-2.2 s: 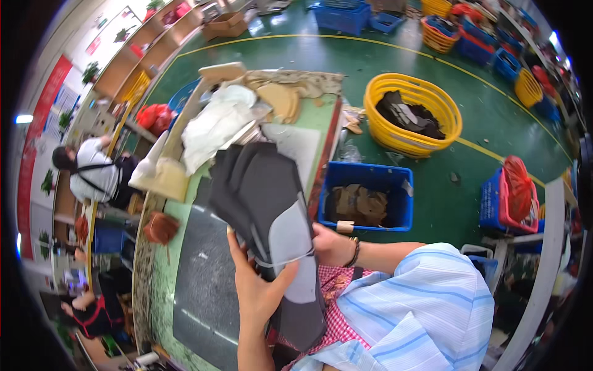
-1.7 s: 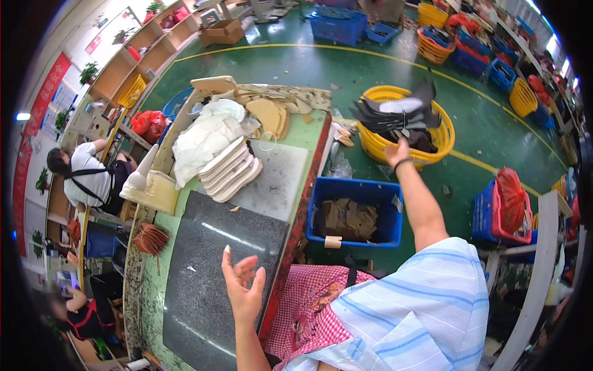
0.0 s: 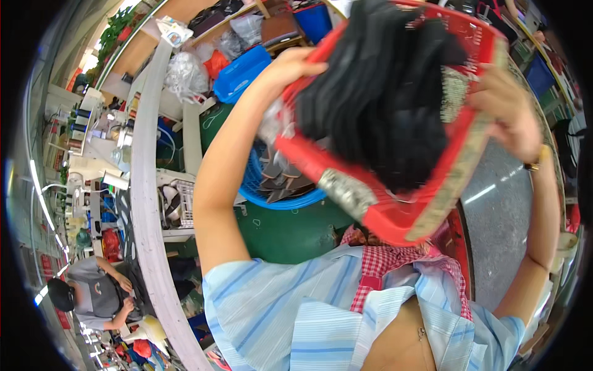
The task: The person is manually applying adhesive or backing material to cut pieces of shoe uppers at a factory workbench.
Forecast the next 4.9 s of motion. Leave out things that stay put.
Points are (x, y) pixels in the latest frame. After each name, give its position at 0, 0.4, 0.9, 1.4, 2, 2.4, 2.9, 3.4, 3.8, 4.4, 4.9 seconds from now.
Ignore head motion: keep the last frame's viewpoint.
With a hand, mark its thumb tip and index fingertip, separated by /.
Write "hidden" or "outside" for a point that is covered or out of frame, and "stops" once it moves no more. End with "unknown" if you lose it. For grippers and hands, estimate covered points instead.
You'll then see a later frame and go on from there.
red plastic basket: (389, 125) (548, 190) (550, 160) (539, 209) (357, 99) (318, 117) (336, 127) stops
stack of black shoe uppers: (380, 93) (555, 201) (545, 170) (536, 204) (536, 204) (536, 204) (544, 182) (541, 202) (532, 200) (526, 202) (526, 202)
white adhesive backing piece: hidden hidden hidden hidden hidden hidden hidden hidden (517, 319) (504, 297) (519, 294)
left hand: (332, 71)/(335, 66) (521, 131)/(519, 135) (508, 94)/(508, 100) (512, 114)/(516, 130) (268, 167)/(268, 119) (358, 141)/(363, 107) (515, 170)/(540, 170) (502, 202)/(523, 196) (491, 218)/(523, 207) (477, 245)/(494, 239) (484, 240)/(506, 235)

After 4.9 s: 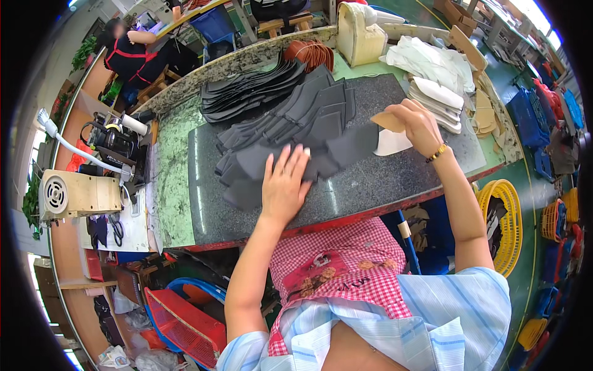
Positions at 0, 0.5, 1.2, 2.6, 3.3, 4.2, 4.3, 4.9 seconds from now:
black shoe upper piece: (320, 162) (273, 197) (273, 197) (325, 186) (228, 211) stops
white adhesive backing piece: (394, 121) (354, 162) (337, 219) (336, 186) (226, 218) stops
white adhesive backing piece: (393, 142) (393, 142) (393, 142) (395, 137) (379, 202) (363, 191) (355, 198) (341, 218)
left hand: (314, 185)/(308, 155) (323, 180)/(303, 159) (305, 216)/(298, 191) (309, 199)/(304, 172) (311, 218)/(287, 183) (338, 210)/(333, 186) (332, 213)/(328, 189) (325, 228)/(297, 190)
right hand: (401, 120)/(392, 113) (340, 182)/(337, 175) (403, 218)/(400, 222) (397, 155)/(400, 131) (389, 209)/(389, 204) (347, 217)/(345, 221) (362, 215)/(365, 221) (349, 217)/(338, 200)

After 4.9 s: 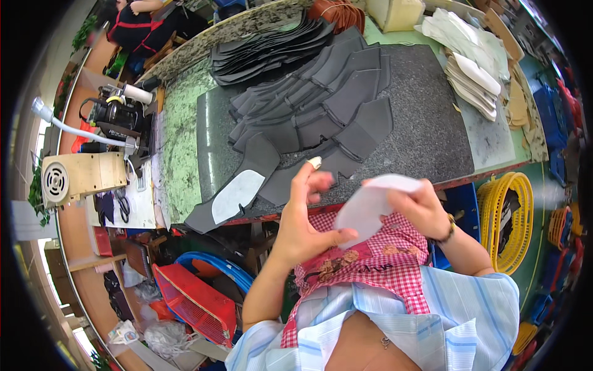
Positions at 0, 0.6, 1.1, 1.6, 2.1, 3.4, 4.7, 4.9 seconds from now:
black shoe upper piece: (335, 153) (328, 157) (321, 187) (243, 177) (197, 189) stops
white adhesive backing piece: (372, 204) (332, 160) (325, 185) (244, 185) (198, 190) stops
white adhesive backing piece: hidden hidden hidden (468, 70) (346, 171) (370, 168) (326, 160) (319, 163)
left hand: (354, 215)/(323, 169) (311, 178)/(299, 154) (297, 202)/(290, 168) (225, 202)/(213, 177) (301, 176)/(274, 136) (355, 198)/(343, 171) (311, 177)/(287, 144) (305, 178)/(283, 150)
right hand: (381, 204)/(369, 182) (349, 163)/(348, 128) (449, 78)/(459, 58) (468, 82)/(465, 76) (360, 161)/(351, 145) (376, 200)/(375, 204) (340, 158)/(337, 131) (331, 164)/(333, 131)

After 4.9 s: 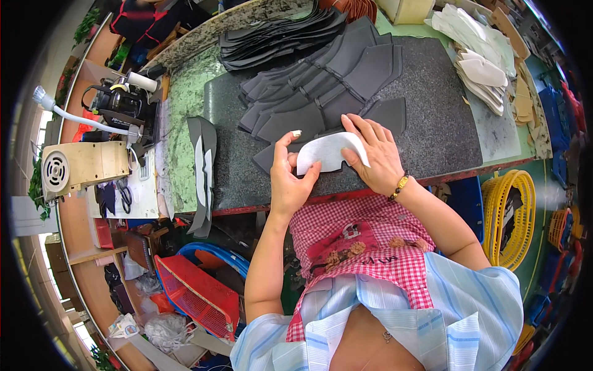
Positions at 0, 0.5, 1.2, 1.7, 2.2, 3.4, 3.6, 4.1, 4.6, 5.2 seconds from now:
black shoe upper piece: (334, 144) (352, 139) (201, 167) stops
black shoe upper piece: hidden hidden hidden (330, 110) (330, 110) (330, 110) (354, 146) (321, 136) (208, 171) (208, 171)
white adhesive backing piece: (332, 151) (355, 141) (200, 175) stops
white adhesive backing piece: hidden hidden (382, 155) (383, 138) (370, 177) (341, 158) (354, 153) (316, 145) (206, 174) (206, 174)
white adhesive backing piece: hidden hidden hidden hidden hidden hidden hidden (490, 74) (365, 170) (389, 191)
left hand: (319, 163)/(299, 134) (327, 156)/(316, 125) (336, 173)/(302, 122) (360, 171)/(357, 150) (323, 164)/(307, 136) (330, 169)/(313, 142) (338, 166)/(323, 138) (298, 161)/(282, 130) (355, 161)/(338, 130) (356, 179)/(343, 152)
right hand: (346, 151)/(349, 118) (370, 174)/(366, 144) (405, 144)/(399, 142) (372, 164)/(366, 162) (450, 203)/(454, 212) (365, 154)/(364, 127) (374, 150)/(380, 114) (472, 92)/(472, 81) (387, 145)/(386, 133) (406, 177)/(401, 182)

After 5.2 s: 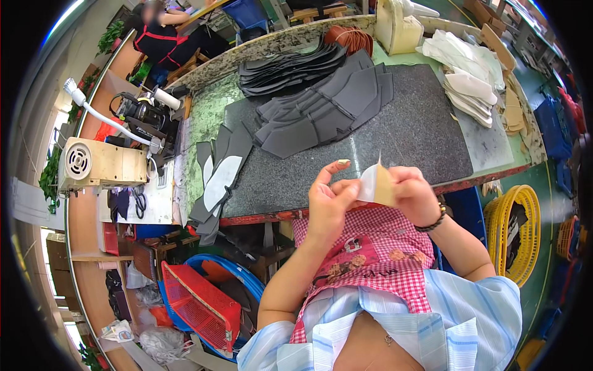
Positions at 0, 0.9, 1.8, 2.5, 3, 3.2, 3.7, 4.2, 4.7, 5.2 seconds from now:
black shoe upper piece: (320, 125) (331, 165) (349, 164) (231, 172) (231, 172) (231, 172) (231, 172) (231, 172) (231, 172) hidden
black shoe upper piece: hidden (326, 147) (335, 147) (335, 147) (335, 147) (335, 147) (335, 147) (335, 147) (348, 150) (259, 158)
white adhesive backing piece: (373, 185) (415, 148) (350, 155) (236, 159) stops
white adhesive backing piece: hidden hidden hidden (357, 162) (388, 158) (386, 164) (389, 197) (332, 155) (349, 155) (256, 169)
left hand: (352, 185)/(341, 164) (325, 192)/(336, 157) (321, 174)/(309, 145) (343, 173)/(322, 133) (361, 181)/(348, 153) (367, 185)/(354, 156) (404, 228)/(396, 184) (320, 159)/(310, 141) (325, 157)/(320, 132) (233, 170)/(224, 151)
right hand: (396, 183)/(392, 188) (433, 150)/(419, 147) (398, 138)/(406, 105) (381, 159)/(378, 155) (371, 180)/(366, 180) (378, 189)/(376, 193) (393, 239)/(392, 193) (360, 151)/(359, 132) (407, 127)/(421, 94) (464, 111)/(468, 100)

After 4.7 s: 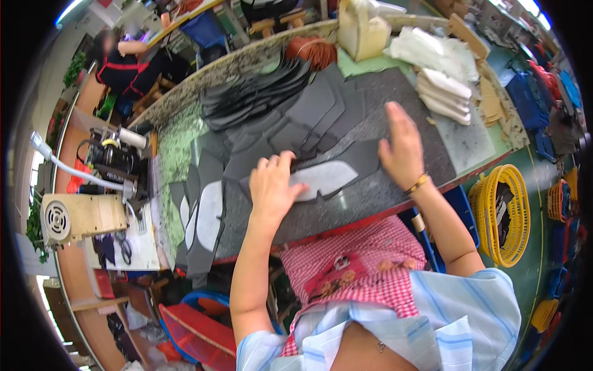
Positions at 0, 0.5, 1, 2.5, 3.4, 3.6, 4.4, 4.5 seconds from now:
black shoe upper piece: (322, 176) (232, 200) (209, 226) stops
black shoe upper piece: hidden hidden hidden (316, 195) (316, 195) (316, 195) (333, 197) (275, 201)
white adhesive backing piece: (324, 179) (232, 210) (209, 227) stops
white adhesive backing piece: hidden (438, 97) (350, 200) (356, 203) (323, 200) (315, 207) (334, 203) (277, 199)
left hand: (299, 185)/(291, 160) (208, 214)/(196, 198) (321, 193)/(297, 171) (343, 209)/(330, 184) (308, 210)/(284, 184) (302, 213)/(283, 192) (313, 205)/(304, 180) (268, 209)/(246, 187)
right hand: (381, 141)/(391, 105) (437, 111)/(439, 98) (351, 184)/(352, 178) (431, 212)/(434, 194) (345, 189)/(341, 171) (337, 195)/(333, 174) (426, 90)/(434, 75) (433, 91)/(435, 81)

